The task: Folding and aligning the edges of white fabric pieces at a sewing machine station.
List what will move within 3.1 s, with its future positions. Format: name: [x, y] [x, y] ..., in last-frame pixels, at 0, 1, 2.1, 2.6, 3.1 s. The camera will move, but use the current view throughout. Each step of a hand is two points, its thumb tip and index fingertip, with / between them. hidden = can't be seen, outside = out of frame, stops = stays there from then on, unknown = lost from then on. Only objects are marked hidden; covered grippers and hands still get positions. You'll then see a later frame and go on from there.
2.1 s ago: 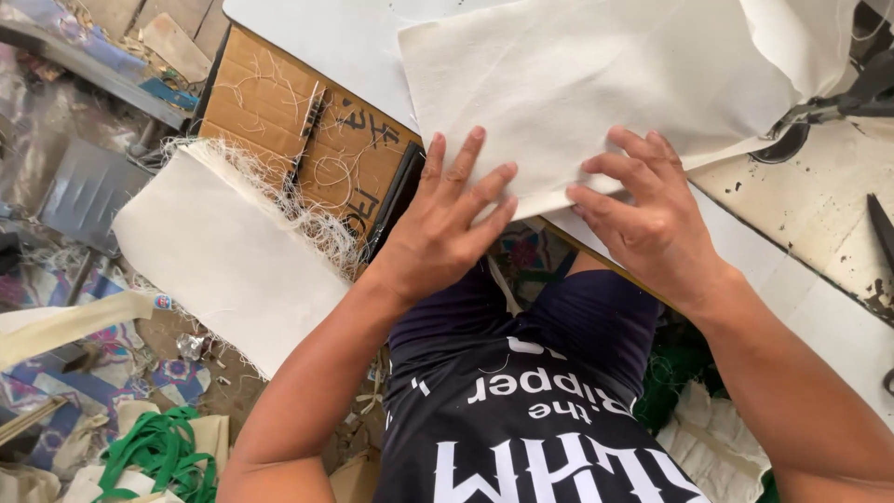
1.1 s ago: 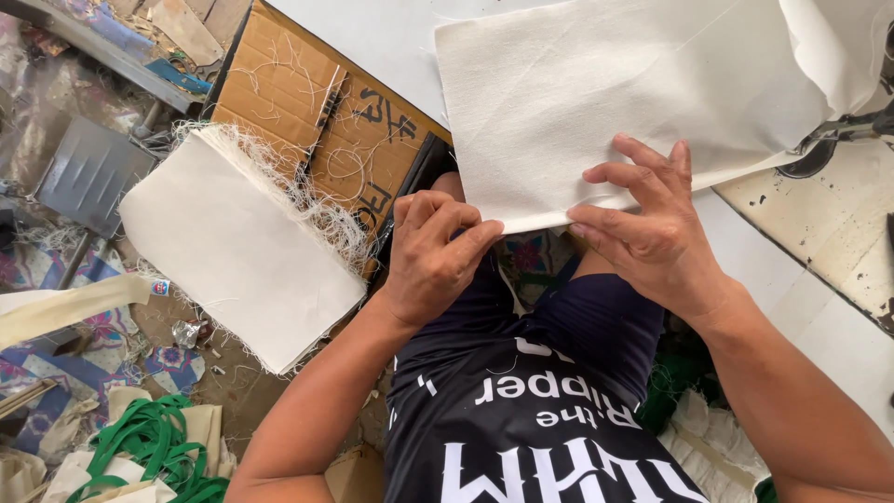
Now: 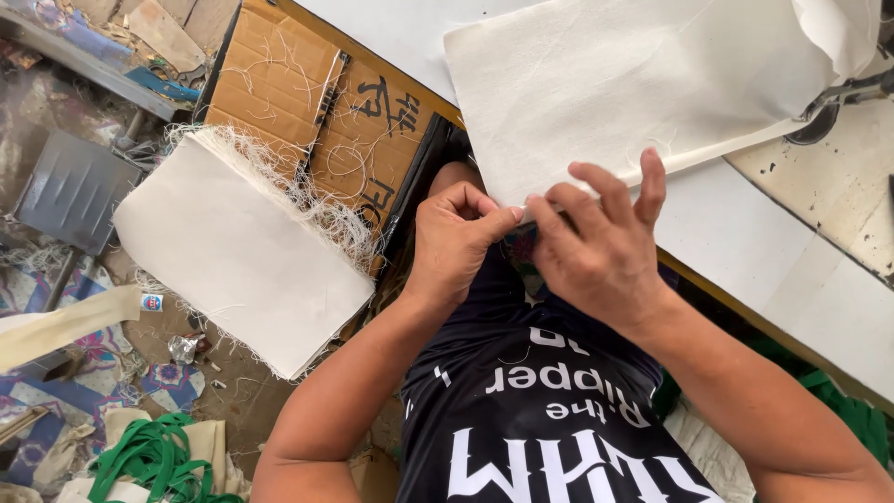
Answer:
white fabric piece: [629, 91] [698, 215] [660, 241] [680, 191] [697, 184]
left hand: [520, 210]/[496, 223] [689, 281]/[693, 274] [652, 235]/[719, 253] [688, 196]/[743, 208] unknown
right hand: [544, 209]/[534, 202] [681, 394]/[671, 376] [690, 422]/[672, 395] [685, 349]/[676, 337] [717, 280]/[702, 281]

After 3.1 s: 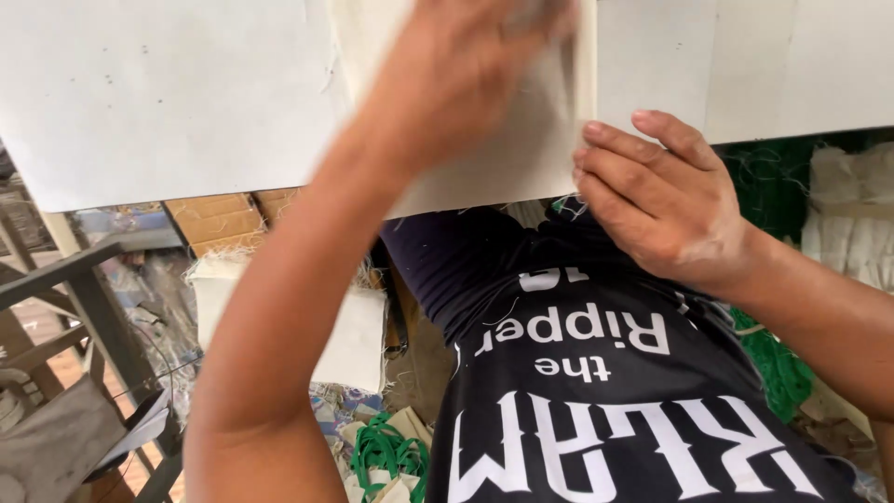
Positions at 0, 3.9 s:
white fabric piece: [482, 77] outside
right hand: [580, 172]/[573, 177] outside

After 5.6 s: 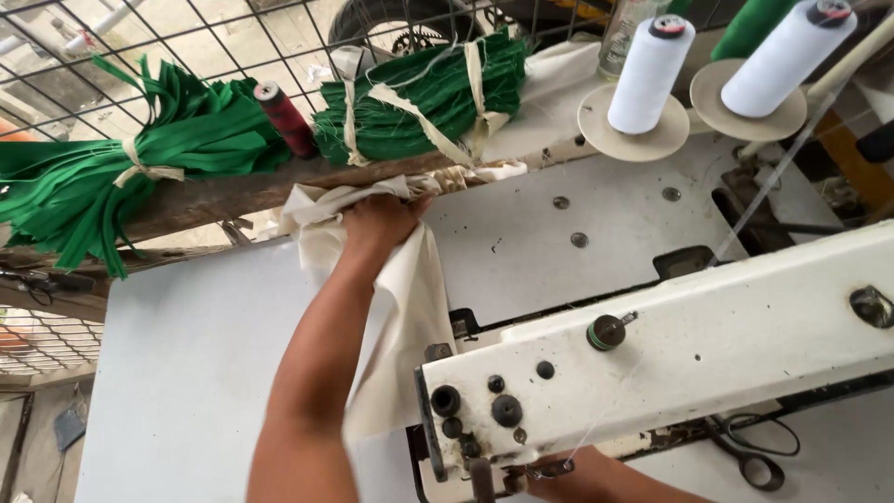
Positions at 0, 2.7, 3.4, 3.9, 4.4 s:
white fabric piece: [398, 349] [404, 435] stops
left hand: [430, 200]/[391, 213] outside outside outside outside
right hand: outside/[479, 499] [550, 434]/[550, 428] outside outside outside

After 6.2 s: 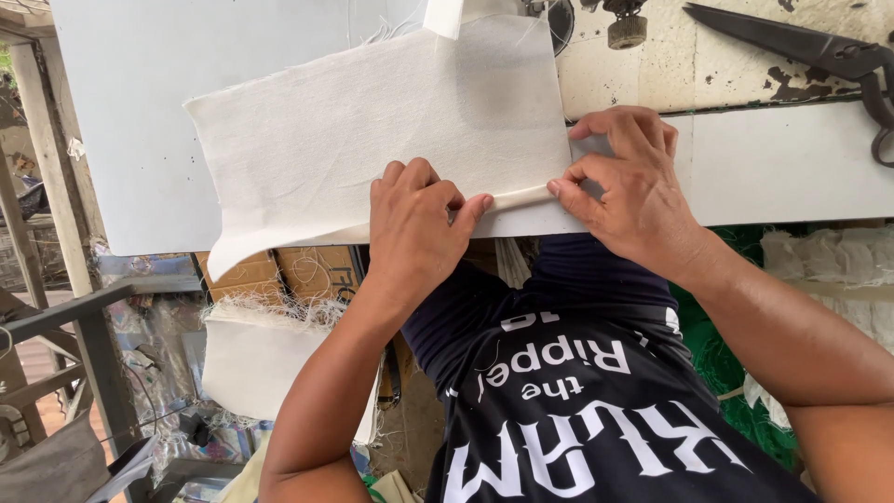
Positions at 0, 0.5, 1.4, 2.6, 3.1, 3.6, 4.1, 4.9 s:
white fabric piece: [380, 142] [382, 137] [442, 168] [451, 142] [458, 141] [381, 141] [352, 158] [333, 170]
left hand: [485, 197]/[458, 216] [484, 199]/[462, 203] [516, 180]/[539, 144] [525, 91]/[525, 67] [486, 208]/[470, 185] [331, 159]/[325, 151] [367, 269]/[354, 250] [327, 321]/[341, 300]
right hand: [553, 179]/[579, 192] [550, 178]/[578, 185] [546, 132]/[540, 105] [547, 75]/[535, 39] [550, 83]/[556, 67] [421, 190]/[404, 168] [392, 243]/[383, 241] [398, 256]/[394, 256]

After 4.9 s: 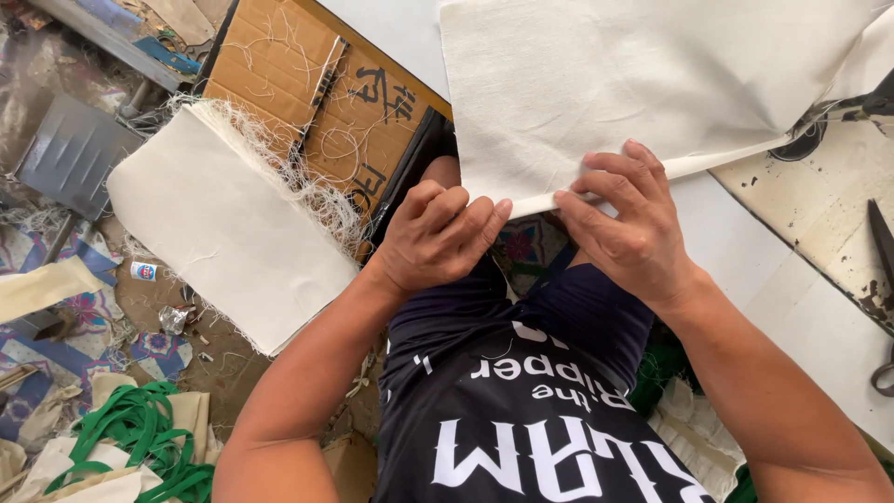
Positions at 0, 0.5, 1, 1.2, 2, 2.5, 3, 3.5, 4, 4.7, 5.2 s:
white fabric piece: [629, 84] [618, 90] [625, 86] [620, 86] [668, 180] [659, 221] [688, 230] [663, 243] [658, 247] [663, 247] [671, 229]
left hand: [483, 210]/[510, 201] [484, 206]/[496, 209] [496, 215]/[489, 207] [499, 208]/[487, 204] [609, 287]/[626, 278] [682, 240]/[687, 240] [617, 327]/[624, 328] [684, 250]/[733, 226] [667, 256]/[710, 251] [661, 264]/[702, 263] [658, 263]/[699, 263]
right hand: [559, 202]/[558, 199] [548, 203]/[548, 201] [536, 195]/[555, 198] [533, 190]/[546, 187] [597, 331]/[584, 321] [642, 388]/[629, 376] [650, 404]/[646, 387] [646, 426]/[630, 397] [630, 403]/[627, 394] [630, 424]/[628, 407] [634, 405]/[633, 388]

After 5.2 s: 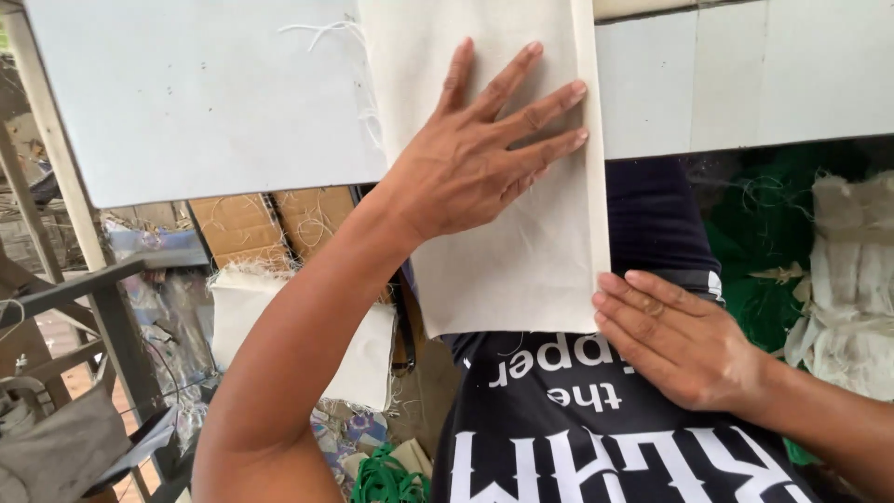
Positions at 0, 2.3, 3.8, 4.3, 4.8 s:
white fabric piece: [496, 147] hidden outside stops
white fabric piece: hidden hidden hidden [201, 371] [320, 70]
right hand: [615, 329]/[595, 316] outside outside outside outside

